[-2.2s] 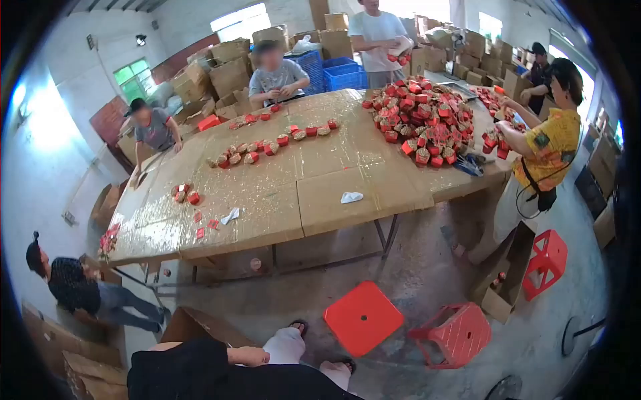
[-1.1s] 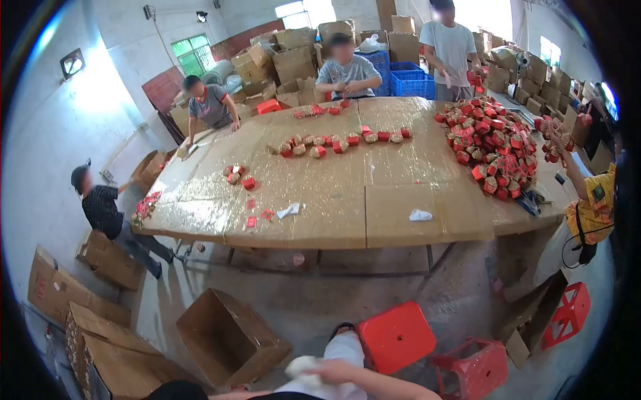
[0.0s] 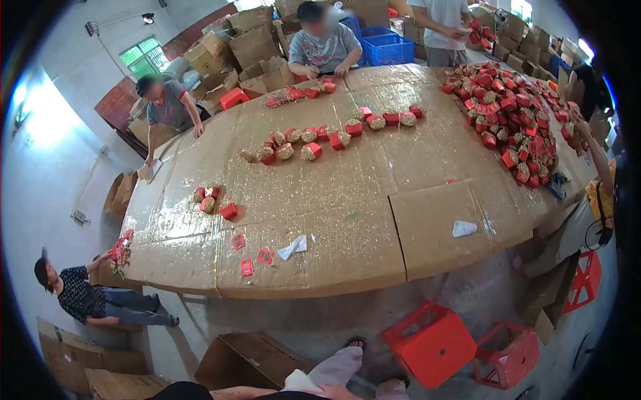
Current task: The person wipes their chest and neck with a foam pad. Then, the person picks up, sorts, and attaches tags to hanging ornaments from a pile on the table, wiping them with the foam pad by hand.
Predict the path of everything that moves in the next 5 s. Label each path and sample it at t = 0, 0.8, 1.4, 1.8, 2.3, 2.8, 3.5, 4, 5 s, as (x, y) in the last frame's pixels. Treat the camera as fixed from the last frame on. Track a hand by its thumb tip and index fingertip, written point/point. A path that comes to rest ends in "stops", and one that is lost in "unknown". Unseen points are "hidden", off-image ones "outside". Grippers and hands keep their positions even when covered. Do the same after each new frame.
white foam pad: (301, 383) (306, 384) (320, 387) (226, 325) (228, 382) outside outside hidden hidden
left hand: (282, 388)/(286, 391) (347, 381)/(348, 373) (308, 333)/(342, 329) (293, 275)/(316, 271) (255, 345)/(260, 333) outside outside outside unknown
right hand: (335, 383)/(336, 377) outside (320, 390)/(313, 365) (250, 330)/(204, 305) (244, 389)/(211, 360) outside outside unknown

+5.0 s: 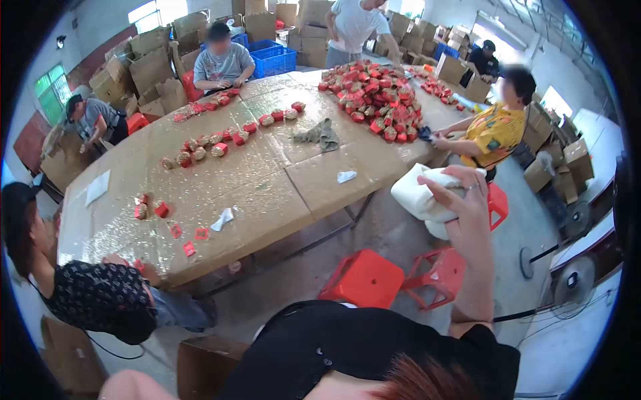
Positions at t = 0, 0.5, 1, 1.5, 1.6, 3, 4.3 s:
white foam pad: (484, 274) (492, 216) (514, 231) (505, 226) (503, 222) (338, 317) (470, 194)

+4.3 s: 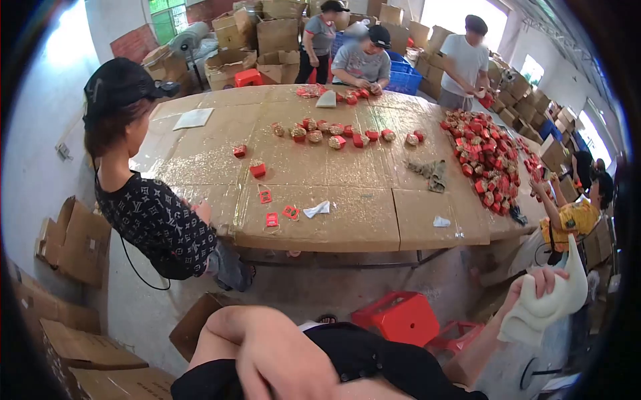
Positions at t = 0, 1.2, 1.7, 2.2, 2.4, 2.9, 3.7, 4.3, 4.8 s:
white foam pad: (546, 302) (538, 303) (533, 291) (500, 269) (482, 262) (482, 264) (361, 393) (326, 291) (277, 349)
left hand: outside outside (244, 369)/(269, 393) (335, 285)/(341, 300) (339, 332)/(345, 332) (245, 343)/(291, 381) (302, 268)/(314, 278) (282, 241)/(297, 246) (311, 251)/(319, 259)
right hand: (562, 302)/(566, 277) (556, 289)/(561, 260) (550, 273)/(551, 254) (517, 243)/(513, 228) (508, 244)/(493, 229) (505, 256)/(477, 241) (370, 354)/(354, 367) (336, 296)/(318, 290) (312, 326)/(303, 330)

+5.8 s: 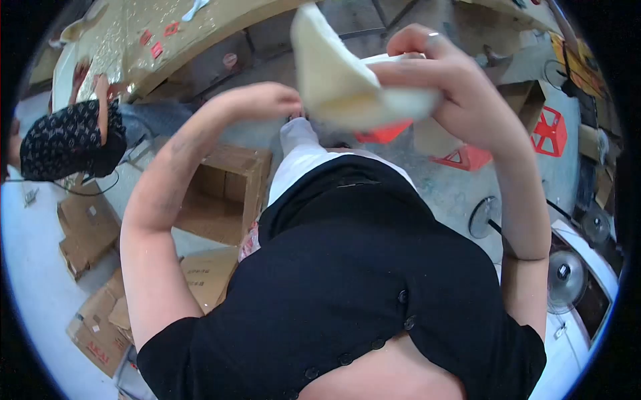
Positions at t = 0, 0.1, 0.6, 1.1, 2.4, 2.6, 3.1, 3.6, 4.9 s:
white foam pad: (356, 88) (417, 135) (481, 138) (431, 157) outside (485, 317) (566, 292) hidden (380, 89)
left hand: (301, 105)/(302, 104) (324, 120)/(332, 120) (311, 63)/(317, 77) (325, 50)/(328, 69) (458, 63)/(446, 80) (480, 161)/(492, 155) unknown
right hand: (411, 94)/(376, 85) (466, 155)/(443, 139) (479, 160)/(459, 146) (449, 190)/(447, 172) (478, 331)/(484, 325) (481, 292)/(488, 280) (566, 240)/(571, 217) (426, 155)/(421, 144) (387, 111)/(384, 61)

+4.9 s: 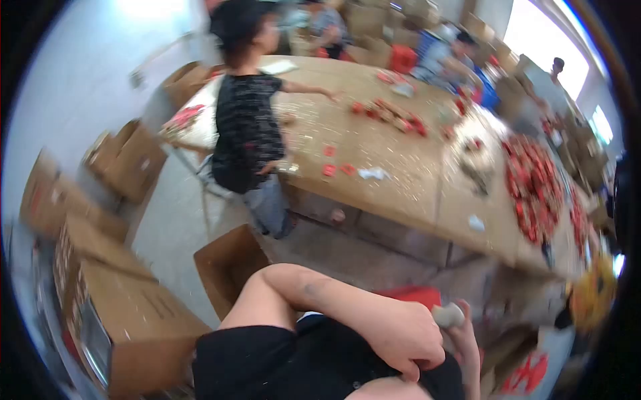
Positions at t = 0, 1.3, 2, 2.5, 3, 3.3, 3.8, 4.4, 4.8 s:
white foam pad: (447, 316) (469, 361) (469, 355) (474, 330) hidden (501, 344) (469, 245) (519, 335) (532, 298)
left hand: (404, 383)/(413, 368) (428, 342)/(431, 343) (457, 314)/(458, 317) (474, 302)/(479, 311) (465, 321)/(464, 324) (457, 318)/(463, 327) (459, 261)/(457, 271) (434, 227)/(438, 236) (423, 243)/(429, 245)
right hand: (443, 328)/(456, 303) (491, 388)/(476, 391) (489, 384)/(477, 386) (465, 393)/(453, 386) unknown

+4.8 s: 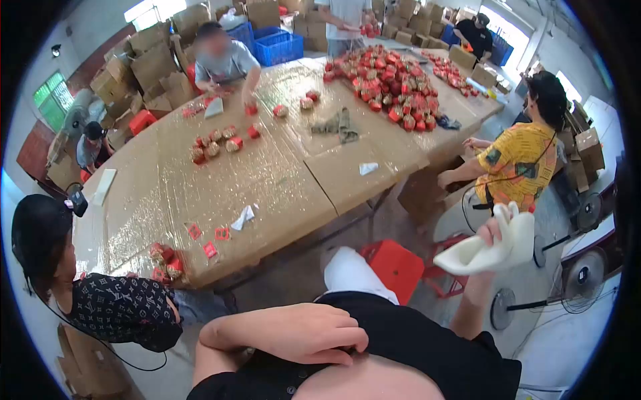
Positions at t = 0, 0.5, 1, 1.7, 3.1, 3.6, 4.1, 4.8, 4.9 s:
white foam pad: (491, 248) (496, 204) (430, 134) (432, 102) (454, 98) (455, 98) (480, 124) (470, 125) (469, 114)
left hand: (351, 363)/(357, 350) (381, 244)/(389, 226) (437, 146)/(427, 133) (433, 117)/(432, 95) (453, 107)/(451, 99) (479, 101)/(480, 100) (472, 101)/(476, 103) (458, 106)/(453, 101) (462, 115)/(460, 108)
right hand: (525, 228)/(514, 219) (522, 201)/(511, 177) (442, 139)/(438, 130) (439, 103)/(437, 101) (454, 108)/(445, 85) (463, 99)/(458, 94) (487, 125)/(486, 123) (478, 128)/(475, 124) (472, 117)/(468, 111)

